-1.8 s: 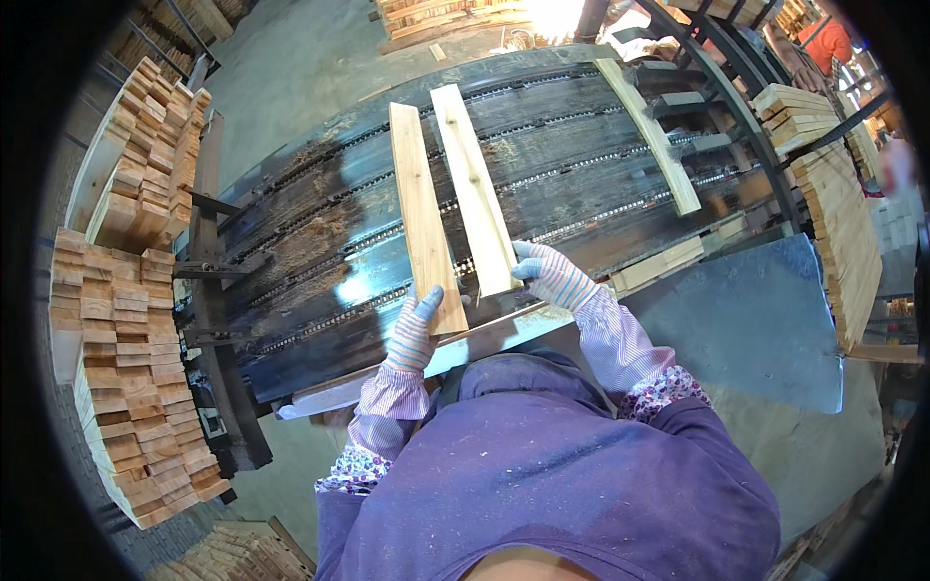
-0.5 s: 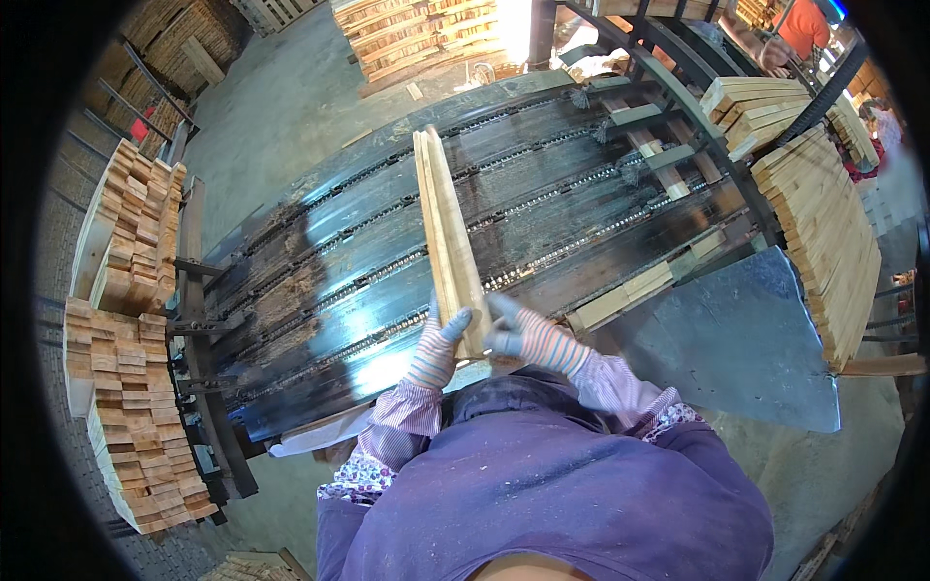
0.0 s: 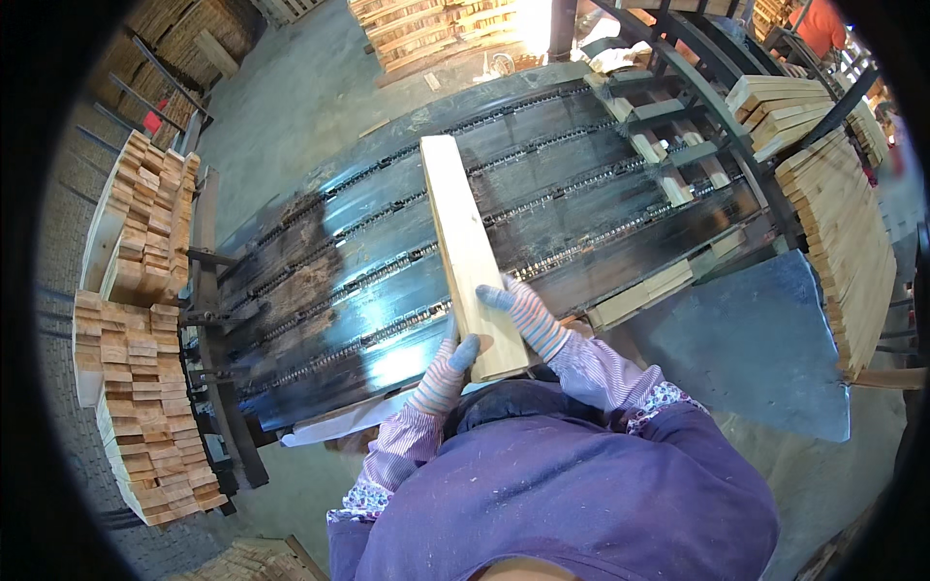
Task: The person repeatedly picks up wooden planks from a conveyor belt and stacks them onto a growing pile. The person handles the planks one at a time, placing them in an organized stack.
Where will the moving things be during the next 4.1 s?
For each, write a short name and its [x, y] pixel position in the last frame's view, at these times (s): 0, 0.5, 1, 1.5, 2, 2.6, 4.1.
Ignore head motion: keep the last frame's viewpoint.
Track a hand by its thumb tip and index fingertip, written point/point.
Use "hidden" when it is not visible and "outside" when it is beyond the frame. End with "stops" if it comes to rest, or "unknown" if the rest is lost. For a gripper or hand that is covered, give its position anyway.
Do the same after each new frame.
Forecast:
tan wooden plank: [465, 261] [486, 233] [83, 332] [93, 390] [94, 387] hidden hidden
pale knotted plank: [471, 254] [488, 230] [82, 326] [87, 385] [87, 378] hidden hidden
pale wooden plank: [475, 254] [481, 236] hidden hidden hidden hidden hidden
small bunch of pale planks: hidden [599, 143] [599, 143] [599, 143] [599, 143] [599, 143] [526, 175]
left hand: [480, 335]/[469, 302] [422, 398]/[417, 384] [367, 459]/[368, 456] [380, 466]/[385, 463] [367, 450]/[370, 448] [370, 459]/[372, 456] [442, 381]/[437, 376]
right hand: [482, 288]/[475, 279] [499, 292]/[520, 256] [112, 393]/[87, 310] [96, 408]/[80, 379] [49, 282]/[65, 225] [397, 389]/[399, 369] [562, 260]/[583, 221]

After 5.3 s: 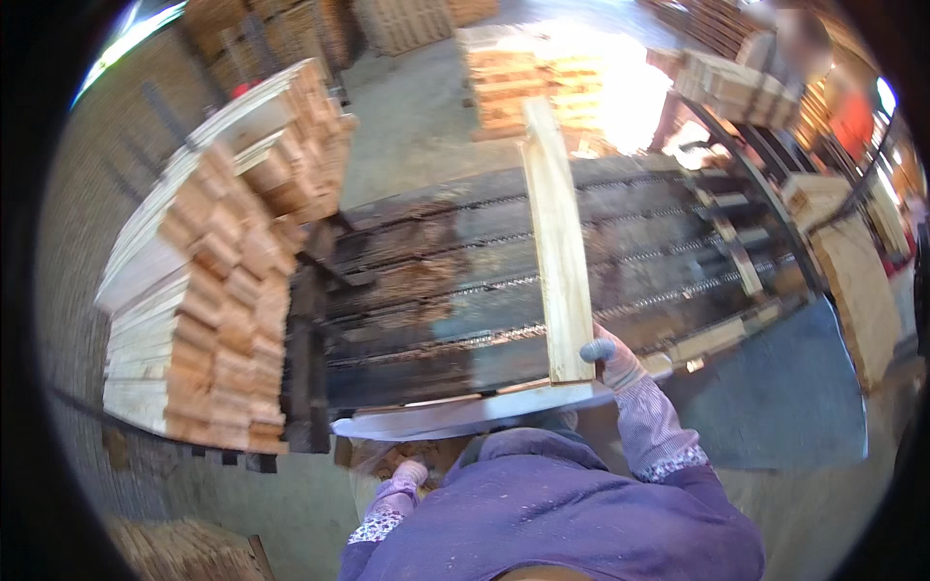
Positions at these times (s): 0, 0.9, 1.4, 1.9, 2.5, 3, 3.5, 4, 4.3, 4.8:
small bunch of pale planks: [559, 240] [129, 300] [135, 291] hidden hidden hidden hidden hidden hidden hidden
pale wooden plank: [562, 244] [131, 293] [133, 286] hidden hidden hidden hidden hidden hidden hidden
reddish tan plank: hidden [651, 275] [651, 275] [651, 275] [669, 244] [678, 236] [636, 193] [433, 222] [431, 218] [575, 329]
left hand: [432, 465]/[424, 465] [428, 482]/[427, 481] [436, 473]/[431, 469] [431, 458]/[426, 453] [513, 391]/[499, 387] [520, 393]/[510, 391] [458, 490]/[451, 493] [457, 473]/[453, 474] [454, 449]/[451, 449] [455, 393]/[437, 339]
right hand: [586, 351]/[557, 318] [156, 281]/[155, 240] [132, 194]/[148, 144] [550, 381]/[535, 368] [646, 324]/[672, 297] [630, 296]/[619, 298] [586, 302]/[569, 293] [505, 324]/[491, 319] [528, 331]/[514, 332] [639, 375]/[630, 359]

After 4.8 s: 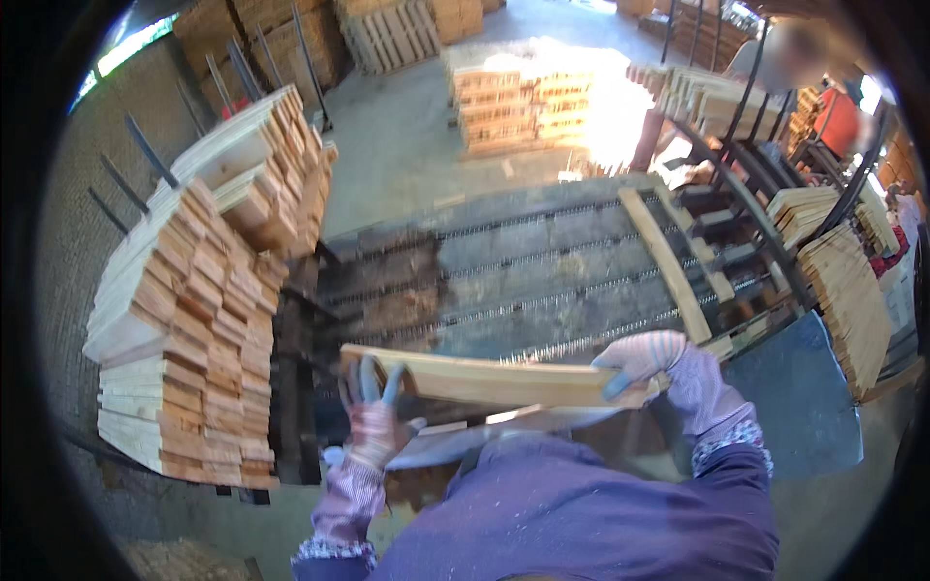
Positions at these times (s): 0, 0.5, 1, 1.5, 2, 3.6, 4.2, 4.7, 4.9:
reddish tan plank: [494, 382] [528, 353] [440, 328] [433, 327] [420, 324] [717, 269] [746, 253] [740, 459] outside
knotted yellow plank: [666, 261] [666, 261] [666, 261] [595, 281] [581, 290] [604, 297] [635, 288] [611, 392] [540, 435]
long brownish plank: hidden [636, 256] [636, 256] [636, 256] [636, 256] [718, 229] [736, 247] [698, 389] outside
pale wooden plank: hidden hidden hidden hidden [711, 254] [711, 254] [679, 286] [631, 369] [568, 440]
left hand: [421, 420]/[399, 367] [456, 428]/[437, 398] [451, 381]/[415, 374] [444, 415]/[402, 398] [412, 415]/[374, 394] [604, 361]/[594, 351] [630, 356]/[612, 347] [608, 473]/[588, 434] [552, 544]/[527, 476]
right hand: [604, 401]/[595, 384] [631, 303]/[621, 269] [625, 363]/[623, 343] [616, 369]/[615, 349] [602, 356]/[616, 325] [647, 336]/[653, 298] [663, 345]/[656, 322] [601, 423]/[596, 386] [555, 473]/[550, 407]

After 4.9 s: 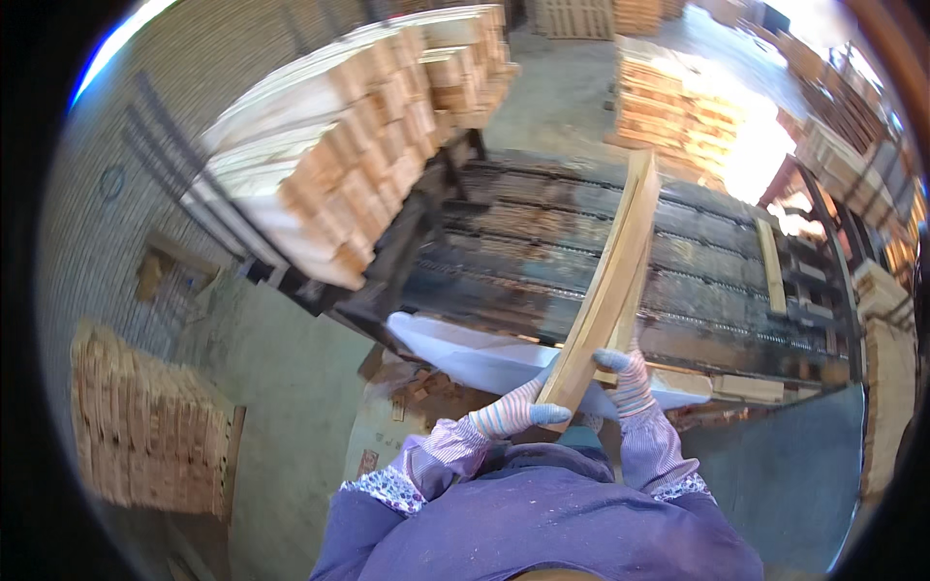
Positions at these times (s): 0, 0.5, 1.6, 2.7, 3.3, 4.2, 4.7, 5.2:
long brownish plank: [632, 276] [301, 37] hidden [367, 225] [573, 283] [643, 159] [597, 163] [572, 161]
bunch of tan planks: hidden hidden hidden hidden [490, 238] [559, 192] [529, 190] [557, 217]
short knotted plank: hidden hidden hidden [549, 221] [549, 221] [549, 221] [564, 152] [561, 179]
pale knotted plank: hidden hidden hidden [671, 253] [671, 253] [671, 253] [603, 191] [566, 203]
left hand: [570, 411]/[572, 355] [476, 395]/[484, 374] [293, 232]/[286, 230] [218, 265]/[219, 248] [458, 295]/[480, 274] [551, 251]/[542, 212] [505, 233]/[530, 235] [551, 265]/[551, 252]
right hand: [598, 354]/[613, 306] [285, 54]/outside [580, 172]/[651, 150] [493, 327]/[516, 300] [579, 402]/[618, 382] [642, 296]/[659, 282] [574, 247]/[595, 226] [554, 261]/[575, 244]

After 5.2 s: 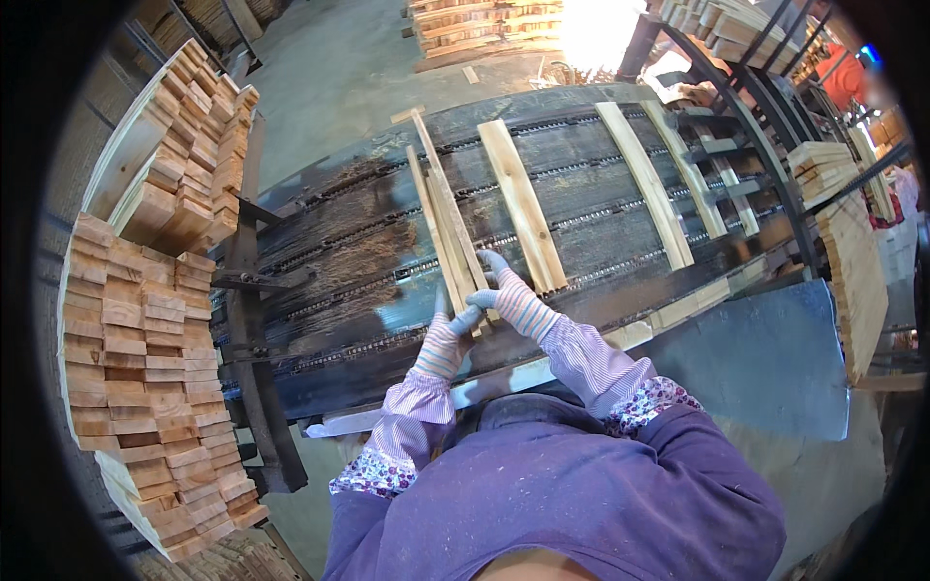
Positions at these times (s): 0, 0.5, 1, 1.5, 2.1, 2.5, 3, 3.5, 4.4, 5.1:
long brownish plank: [450, 211] [465, 196] [464, 231] [563, 188] [585, 170] [550, 175] [580, 169] [542, 227] [610, 185] [569, 129]
bunch of tan planks: [439, 240] [409, 276] [449, 278] [460, 279] [450, 275] [419, 294] [460, 253] [511, 265] [451, 249] hidden
short knotted plank: [448, 247] [400, 317] [458, 338] [520, 315] hidden hidden hidden hidden hidden hidden
pale knotted plank: [456, 244] [417, 293] hidden hidden hidden hidden hidden hidden hidden hidden
tan knotted plank: [523, 205] [484, 199] [478, 282] [504, 271] [474, 272] [440, 291] [478, 259] [517, 261] hidden hidden
pale wooden plank: [645, 183] [645, 183] [645, 183] [578, 209] [609, 205] [575, 188] [586, 209] [548, 258] hidden hidden
pale wooden plank: [686, 167] [686, 167] [686, 167] [686, 167] [686, 167] [624, 165] [651, 221] [589, 260] hidden hidden
left hand: [471, 311]/[454, 281] [433, 350]/[417, 307] [481, 344]/[462, 302] [500, 354]/[465, 313] [495, 342]/[438, 322] [476, 341]/[450, 333] [513, 330]/[469, 312] [541, 329]/[502, 301] [502, 323]/[439, 306] unknown
right hand: [468, 298]/[474, 252] [489, 286]/[499, 246] [491, 330]/[490, 284] [575, 281]/[588, 243] [613, 250]/[614, 215] [579, 263]/[579, 217] [594, 273]/[595, 221] [568, 322]/[565, 274] [630, 275]/[626, 228] [611, 216]/[592, 171]

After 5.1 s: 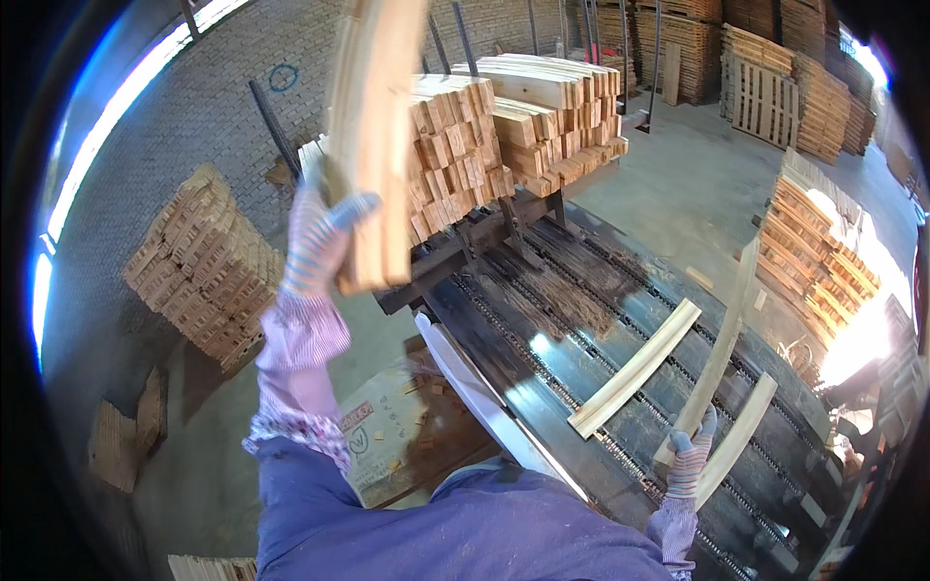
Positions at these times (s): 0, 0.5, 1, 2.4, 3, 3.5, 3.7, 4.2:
long brownish plank: [718, 356] [739, 379] [751, 374] [712, 431] [699, 435] [698, 396] [694, 371] [685, 284]
bunch of tan planks: [372, 138] [317, 124] hidden hidden hidden hidden hidden hidden
pale yellow plank: [636, 369] [636, 369] [636, 369] [639, 374] [615, 352] [623, 357] [635, 351] [659, 285]
pale wooden plank: [735, 439] [735, 439] [735, 439] [701, 435] [688, 435] [686, 396] [682, 374] [673, 285]
left hand: [374, 200]/[333, 152] [327, 127]/[288, 130] [451, 258]/[447, 220] [588, 456]/[608, 410] [543, 422]/[580, 404] [563, 437]/[575, 407] [580, 430]/[591, 403] [603, 369]/[622, 374]
right hand: [675, 432]/[703, 399] [700, 447]/[728, 415] [707, 445]/[736, 414] [623, 497]/[676, 490] [648, 500]/[682, 473] [653, 475]/[674, 435] [642, 477]/[662, 431] [638, 382]/[669, 347]

